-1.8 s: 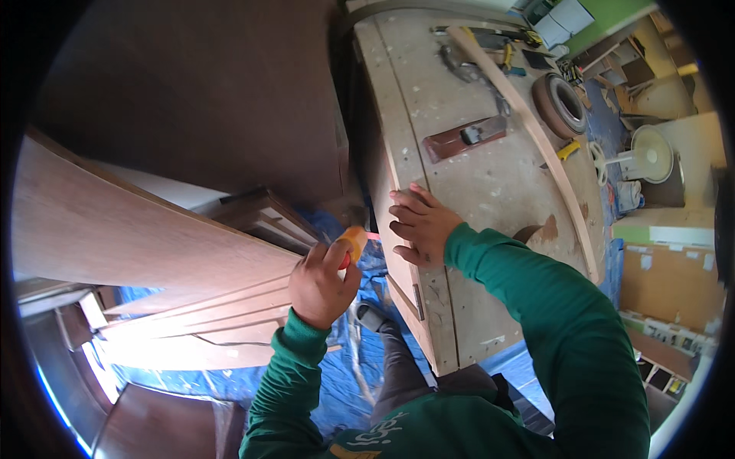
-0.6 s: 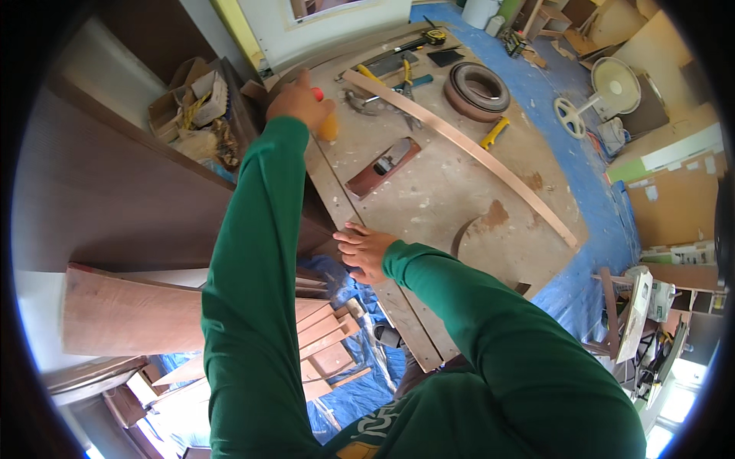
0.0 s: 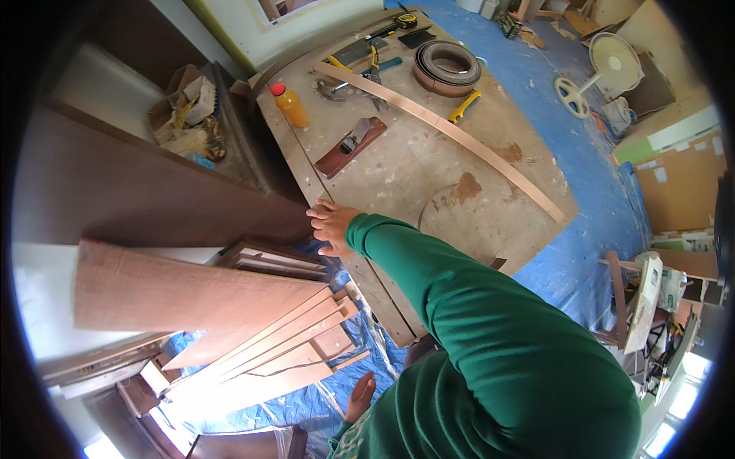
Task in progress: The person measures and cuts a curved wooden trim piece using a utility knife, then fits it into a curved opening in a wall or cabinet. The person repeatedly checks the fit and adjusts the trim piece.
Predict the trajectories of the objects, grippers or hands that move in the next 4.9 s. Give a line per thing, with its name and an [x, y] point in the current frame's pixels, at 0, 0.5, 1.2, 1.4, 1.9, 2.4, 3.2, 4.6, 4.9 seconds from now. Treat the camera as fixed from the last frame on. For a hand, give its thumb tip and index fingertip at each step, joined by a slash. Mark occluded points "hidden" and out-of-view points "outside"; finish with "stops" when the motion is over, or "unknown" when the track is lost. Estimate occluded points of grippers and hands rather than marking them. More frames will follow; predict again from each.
long light wooden strip: [450, 131] [450, 131] [452, 138] [432, 131] [468, 125] [462, 116] [410, 112] [465, 169] [468, 176]
curled dark brown veneer strip: [421, 215] [421, 215] [421, 215] [421, 215] [421, 215] [421, 215] [441, 263] [517, 195] [507, 171]
left hand: [375, 386]/[367, 370] [494, 394]/[500, 373] [532, 375]/[532, 369] [543, 381]/[543, 369] [578, 297]/[574, 290] [577, 259]/[575, 255] [426, 208]/[415, 205] [475, 175]/[470, 199] [497, 154]/[491, 172]
right hand: [323, 252]/[323, 235] [476, 368]/[443, 373] [537, 226]/[532, 215] [518, 199]/[519, 179] [553, 170]/[550, 171] [575, 160]/[574, 158] [531, 107]/[527, 103] [526, 118]/[510, 116] [524, 121]/[508, 121]

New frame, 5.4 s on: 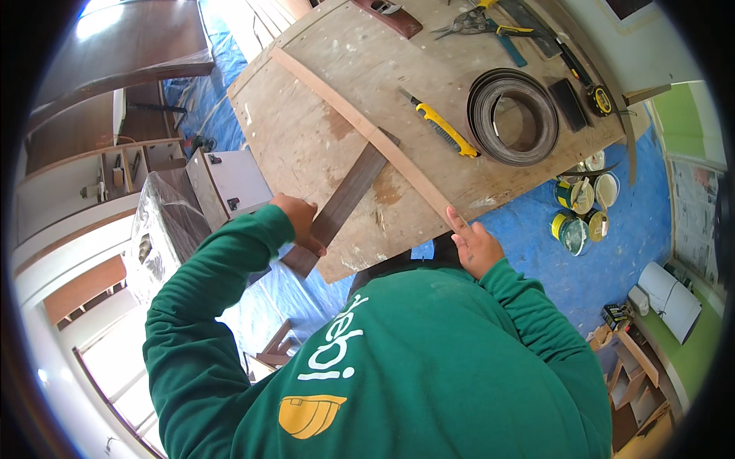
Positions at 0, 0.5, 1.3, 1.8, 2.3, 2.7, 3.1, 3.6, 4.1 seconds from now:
long light wooden strip: [379, 141] [384, 142] [389, 146] stops
curled dark brown veneer strip: [343, 202] [334, 178] [324, 183] stops
left hand: [312, 253]/[307, 207] [327, 215]/[342, 185] [397, 164]/[366, 121] [396, 164]/[366, 121] unknown

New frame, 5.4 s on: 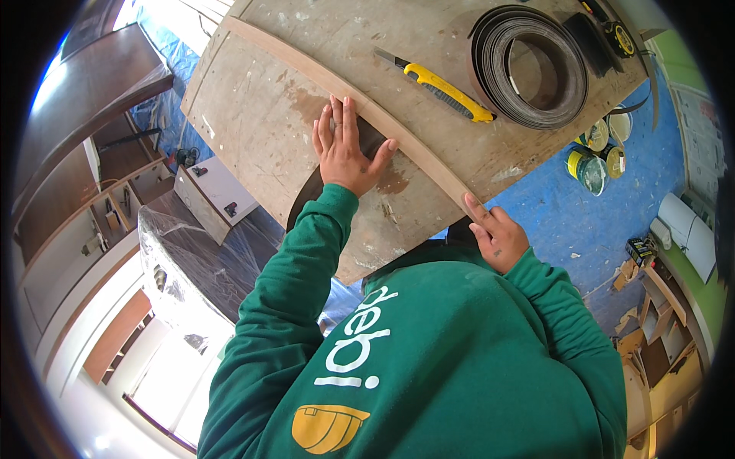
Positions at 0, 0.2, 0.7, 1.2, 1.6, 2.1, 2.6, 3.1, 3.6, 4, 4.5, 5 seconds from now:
curled dark brown veneer strip: [311, 185] [311, 185] [312, 184] [311, 185] [311, 185] [311, 185] [315, 184] [315, 175] [339, 274] hidden hidden hidden
yellow utility knife: [442, 90] [442, 90] [442, 90] [442, 90] [442, 90] [442, 90] [442, 90] [442, 90] [442, 90] [419, 73] [418, 72] [458, 152]
right hand: [476, 229]/[468, 196] [474, 230]/[467, 196] [474, 231]/[467, 197] [474, 230]/[467, 198] [475, 231]/[467, 198] [474, 228]/[468, 195] [473, 226]/[467, 193] [472, 225]/[466, 193] [472, 230]/[467, 195] [440, 105]/[440, 72] [436, 100]/[439, 87] [461, 174]/[464, 156]

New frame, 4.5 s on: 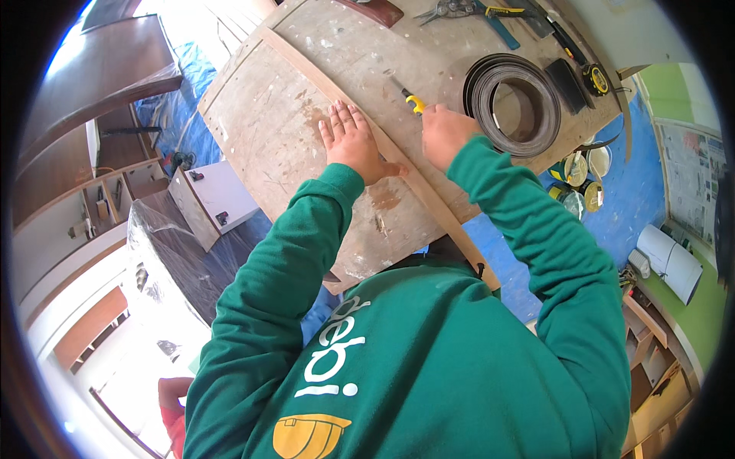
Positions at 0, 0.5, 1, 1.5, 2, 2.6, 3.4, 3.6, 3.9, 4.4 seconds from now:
yellow utility knife: [418, 106] [445, 176] [410, 157] [405, 152] [408, 152] [402, 150] [414, 162] [415, 164] [423, 174] [436, 177]
right hand: [430, 131]/[434, 120] [446, 194]/[450, 180] [417, 170]/[415, 154] [410, 162]/[410, 152] [415, 163]/[412, 151] [410, 161]/[409, 157] [422, 177]/[422, 168] [424, 180]/[424, 171] [431, 189]/[431, 176] [441, 189]/[442, 175]

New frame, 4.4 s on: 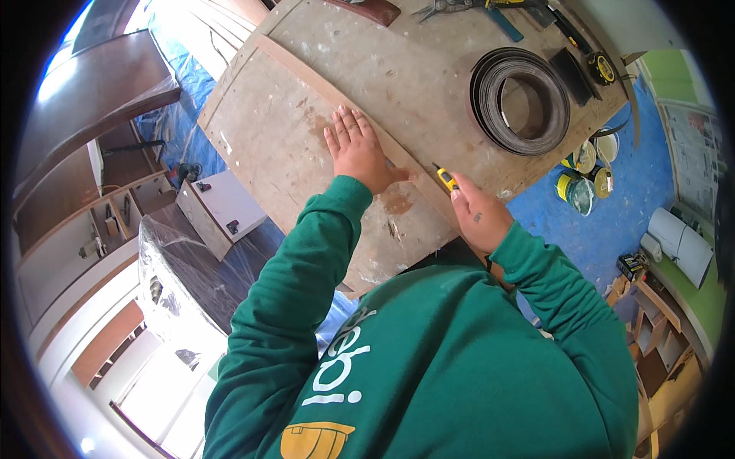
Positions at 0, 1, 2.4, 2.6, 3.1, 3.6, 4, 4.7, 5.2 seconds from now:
yellow utility knife: [447, 179] [410, 160] [427, 166] [421, 166] [429, 173] [434, 166] [408, 151] [413, 158] [427, 170]
right hand: [453, 192]/[453, 177] [419, 171]/[413, 153] [433, 179]/[427, 158] [428, 179]/[422, 159] [437, 189]/[432, 172] [442, 184]/[437, 165] [415, 162]/[409, 148] [420, 168]/[416, 156] [433, 183]/[428, 167]

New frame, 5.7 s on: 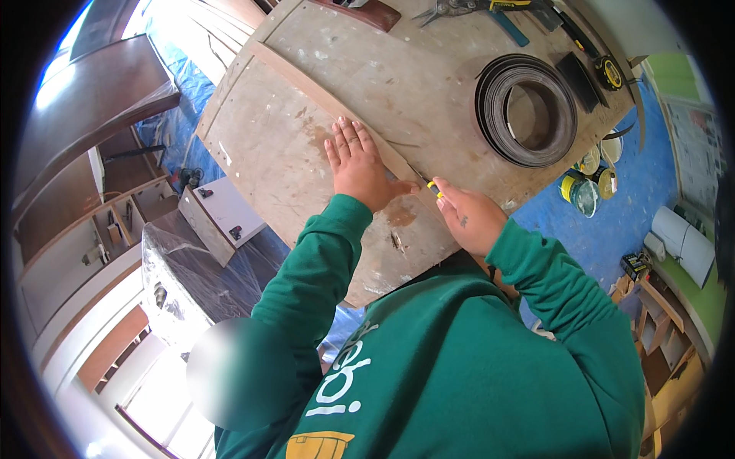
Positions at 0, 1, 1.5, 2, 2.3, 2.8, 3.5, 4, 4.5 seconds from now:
long light wooden strip: hidden [372, 151] [377, 67] [423, 29] [406, 24] [391, 26] stops
curled dark brown veneer strip: hidden [357, 179] [354, 230] [343, 181] [305, 227] [220, 317] [247, 385] [223, 381] [206, 369]
yellow utility knife: [435, 189] [425, 129] stops
right hand: [441, 201]/[437, 179] [468, 257]/[484, 237] [516, 218]/[521, 205] [552, 108]/[553, 80] [531, 84]/[536, 56] [356, 161]/[347, 161] [228, 401]/[225, 392] [203, 381]/[206, 378] [160, 373]/[163, 366]

